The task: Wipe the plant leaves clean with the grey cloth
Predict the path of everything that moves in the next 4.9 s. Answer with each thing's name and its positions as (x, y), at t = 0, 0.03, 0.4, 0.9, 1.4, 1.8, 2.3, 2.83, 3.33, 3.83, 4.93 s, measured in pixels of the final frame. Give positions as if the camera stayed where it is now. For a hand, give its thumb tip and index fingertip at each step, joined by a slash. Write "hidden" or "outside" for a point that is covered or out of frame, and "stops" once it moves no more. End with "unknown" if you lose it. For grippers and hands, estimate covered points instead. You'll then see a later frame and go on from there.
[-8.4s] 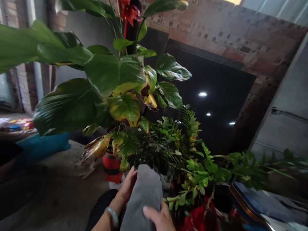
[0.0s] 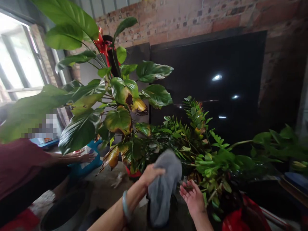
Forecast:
grey cloth: (165, 185) (162, 197) (156, 154) (167, 193) outside (174, 192) (158, 198) (174, 204) (167, 200) (160, 195) (175, 200)
leafy branch with small green leaves: (216, 168) (216, 168) (216, 168) (216, 168) (216, 168) (216, 168) (216, 168) (216, 168) (216, 168) (211, 175) (212, 174)
left hand: (165, 172)/(166, 167) (165, 181)/(166, 177) (157, 151)/(157, 146) (163, 191)/(162, 183) unknown
right hand: (191, 179)/(189, 183) (191, 179)/(189, 183) (193, 180)/(191, 183) (191, 188)/(193, 194) (175, 225)/(170, 207) (184, 195)/(178, 194) (175, 214)/(172, 197) (181, 204)/(175, 201) (245, 191)/(238, 193) (206, 175)/(205, 180) (204, 178)/(201, 178)

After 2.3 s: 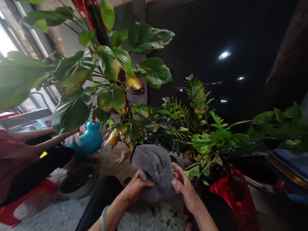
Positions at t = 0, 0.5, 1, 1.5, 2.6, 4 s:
grey cloth: (154, 170) (169, 174) (162, 171) (156, 167) (169, 171) (123, 119)
leafy branch with small green leaves: (212, 146) (212, 146) (212, 146) (205, 151) (206, 150) (200, 153)
left hand: (155, 185)/(154, 171) (165, 180)/(167, 169) (159, 175)/(158, 168) (151, 169)/(151, 160) (170, 166)/(170, 160) (124, 132)/(122, 127)
right hand: (169, 182)/(167, 169) (174, 174)/(170, 172) (234, 163)/(226, 165) (200, 151)/(198, 155) (197, 154)/(195, 154) (199, 155)/(196, 156)

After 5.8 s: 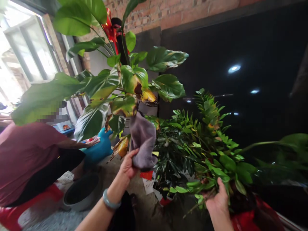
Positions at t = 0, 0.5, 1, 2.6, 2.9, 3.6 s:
grey cloth: hidden hidden hidden (195, 160) (198, 183) (165, 181)
leafy branch with small green leaves: (221, 175) (221, 173) (222, 175) (222, 179) (228, 173) (220, 176)

